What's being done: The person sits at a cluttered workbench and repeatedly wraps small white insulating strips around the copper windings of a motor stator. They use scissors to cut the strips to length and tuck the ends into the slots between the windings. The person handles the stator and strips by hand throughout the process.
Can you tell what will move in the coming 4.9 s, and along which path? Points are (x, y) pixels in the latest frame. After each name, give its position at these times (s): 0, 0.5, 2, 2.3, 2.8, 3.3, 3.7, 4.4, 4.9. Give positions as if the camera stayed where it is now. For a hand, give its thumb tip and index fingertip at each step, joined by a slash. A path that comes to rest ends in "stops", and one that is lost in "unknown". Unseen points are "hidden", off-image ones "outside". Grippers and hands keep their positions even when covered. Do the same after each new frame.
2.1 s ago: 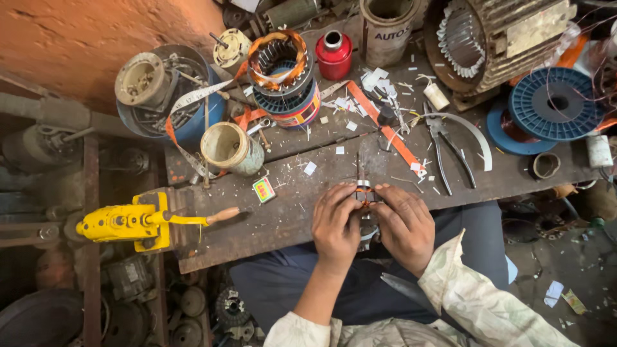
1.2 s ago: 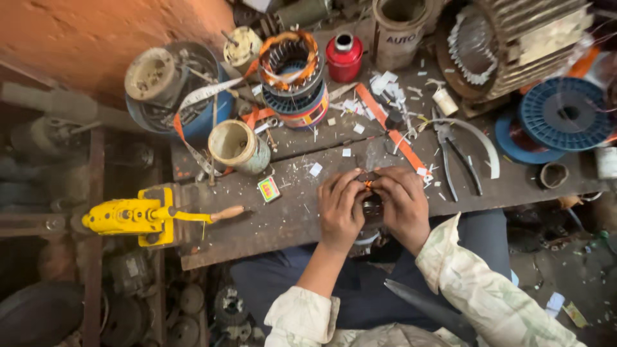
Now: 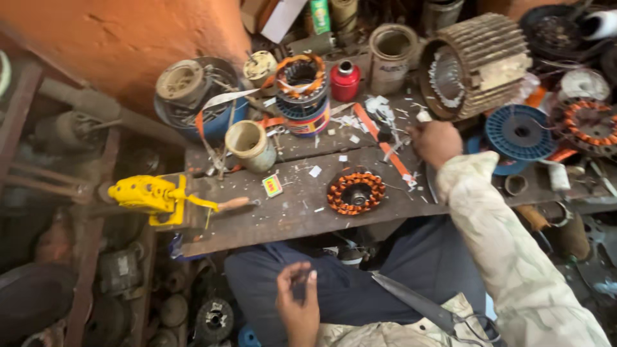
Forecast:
large metal scissors: (434, 311) (434, 311) (428, 212) (421, 200) (422, 198) (416, 194) (406, 179) (402, 202) (404, 205)
long white insulating strip: (446, 165) (436, 183) (431, 134) (429, 134) (431, 133) (423, 126) (389, 98) stops
small white insulation piece: hidden hidden hidden hidden hidden hidden (374, 125) (374, 149) (375, 154)
left hand: (312, 274)/(299, 265) (372, 236)/(372, 219) (409, 143)/(408, 138) (403, 140)/(401, 135) (402, 142)/(401, 137) (393, 140)/(392, 135) (371, 129)/(368, 125) (371, 153)/(369, 144) (370, 157)/(369, 148)
right hand: (408, 128)/(415, 129) (432, 186)/(447, 169) (431, 246)/(418, 216) (416, 235)/(411, 201) (419, 234)/(413, 200) (418, 234)/(409, 200) (405, 216)/(399, 186) (403, 253)/(395, 214) (409, 258)/(397, 217)

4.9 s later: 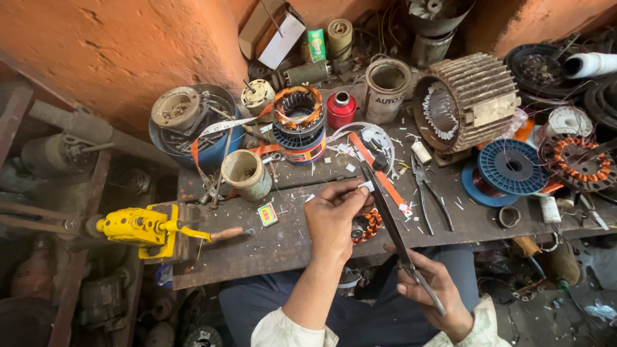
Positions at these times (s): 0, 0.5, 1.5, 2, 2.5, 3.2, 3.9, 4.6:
large metal scissors: (395, 237) (398, 240) (404, 329) stops
small white insulation piece: (366, 187) (370, 189) (378, 308) (384, 312) (381, 311) (386, 322) (380, 313) (386, 307)
left hand: (362, 190)/(361, 181) (366, 192)/(364, 183) (373, 310)/(368, 299) (377, 314)/(376, 305) (374, 306)/(375, 305) (376, 316)/(374, 307) (374, 311)/(375, 308) (378, 304)/(378, 301)
right hand: (401, 293)/(389, 249) (403, 293)/(390, 252) (392, 330)/(393, 301) (395, 324)/(395, 311) (388, 320)/(392, 307) (391, 327)/(392, 319) (390, 328)/(389, 315) (389, 319)/(394, 306)

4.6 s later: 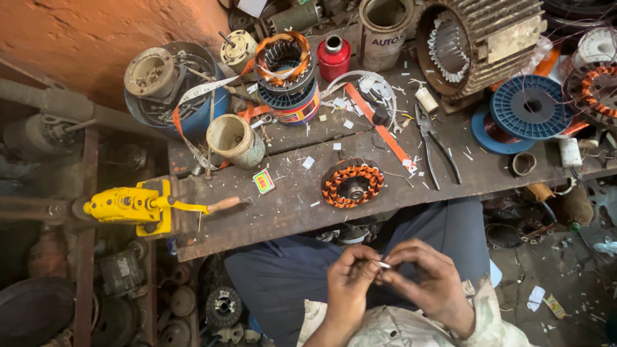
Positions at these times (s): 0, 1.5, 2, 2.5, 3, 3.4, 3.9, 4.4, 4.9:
small white insulation piece: (384, 265) (358, 177) (361, 175) (363, 174) (366, 177) (367, 178) (358, 192) stops
left hand: (376, 262)/(376, 259) (353, 183)/(348, 176) (351, 188)/(354, 176) (359, 187)/(358, 176) (358, 188)/(358, 179) (360, 187)/(359, 181) (360, 200)/(344, 193) (356, 193)/(343, 195) (351, 199)/(342, 175)
right hand: (387, 276)/(392, 263) (366, 191)/(364, 178) (369, 186)/(368, 175) (366, 183)/(369, 177) (368, 188)/(369, 180) (382, 193)/(369, 178) (368, 195)/(363, 178) (366, 198)/(363, 183) (362, 203)/(363, 187)

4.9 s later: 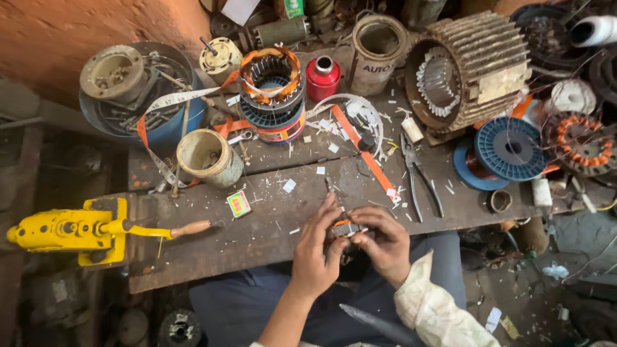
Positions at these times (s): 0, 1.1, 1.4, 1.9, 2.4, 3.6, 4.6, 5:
small copper-wound stator with shaft: (348, 229) (352, 238) (348, 241) (352, 244) (343, 228) (342, 221) (342, 220) (338, 215)
left hand: (344, 237)/(335, 210) (354, 247)/(343, 220) (351, 248)/(347, 228) (356, 249)/(353, 232) (345, 235)/(343, 217) (343, 228)/(339, 205) (337, 213)/(331, 206) (328, 212)/(326, 201)
right hand: (354, 238)/(355, 220) (362, 253)/(366, 225) (355, 247)/(364, 228) (358, 251)/(370, 234) (358, 237)/(354, 232) (358, 229)/(360, 219) (353, 210)/(351, 204) (348, 209)/(344, 203)

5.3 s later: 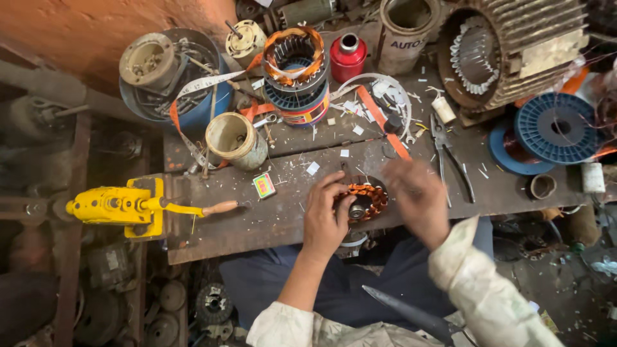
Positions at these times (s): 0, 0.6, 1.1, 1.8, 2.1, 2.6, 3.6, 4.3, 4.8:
large metal scissors: (428, 321) (428, 321) (428, 321) (465, 294) (453, 241) (430, 215) (463, 187) (456, 170) (456, 170)
long white insulating strip: (390, 81) (424, 122) (490, 276) (441, 163) (441, 158) (426, 149) (417, 123) stops
small white insulation piece: hidden hidden hidden hidden hidden hidden (385, 263) (389, 275) (387, 284)
left hand: (353, 196)/(342, 188) (335, 228)/(318, 216) (398, 264)/(397, 251) (415, 197)/(416, 187) (419, 176)/(417, 166) (408, 163)/(405, 155) (381, 264)/(381, 256) (386, 278)/(386, 271) (379, 281)/(382, 280)
right hand: (395, 184)/(390, 175) (433, 149)/(436, 143) (421, 280)/(417, 268) (473, 336)/(465, 299) (442, 284)/(424, 240) (422, 265)/(413, 224) (458, 218)/(486, 205) (404, 283)/(400, 270) (393, 304)/(393, 293)

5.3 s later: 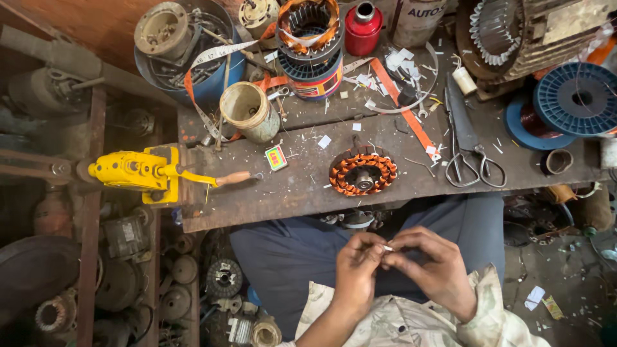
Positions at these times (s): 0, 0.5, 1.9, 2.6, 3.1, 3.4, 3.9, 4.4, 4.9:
small copper-wound stator with shaft: (362, 173) (362, 173) (362, 173) (369, 163) (371, 164) (374, 165) stops
small white insulation piece: (388, 248) (391, 245) (411, 223) (371, 162) (377, 171) (378, 175) (380, 173) stops
left hand: (380, 247)/(381, 244) (390, 254)/(386, 242) (358, 204)/(350, 196) (362, 171)/(359, 164) (360, 181)/(365, 173) (361, 183)/(367, 175) (365, 184)/(370, 175) (374, 185)/(375, 175) (370, 180)/(372, 170)
right hand: (390, 260)/(394, 246) (405, 260)/(400, 247) (417, 225)/(420, 215) (381, 174)/(379, 162) (384, 182)/(385, 170) (386, 186)/(386, 174) (389, 184)/(389, 171) (391, 188)/(388, 174) (392, 187)/(385, 169)

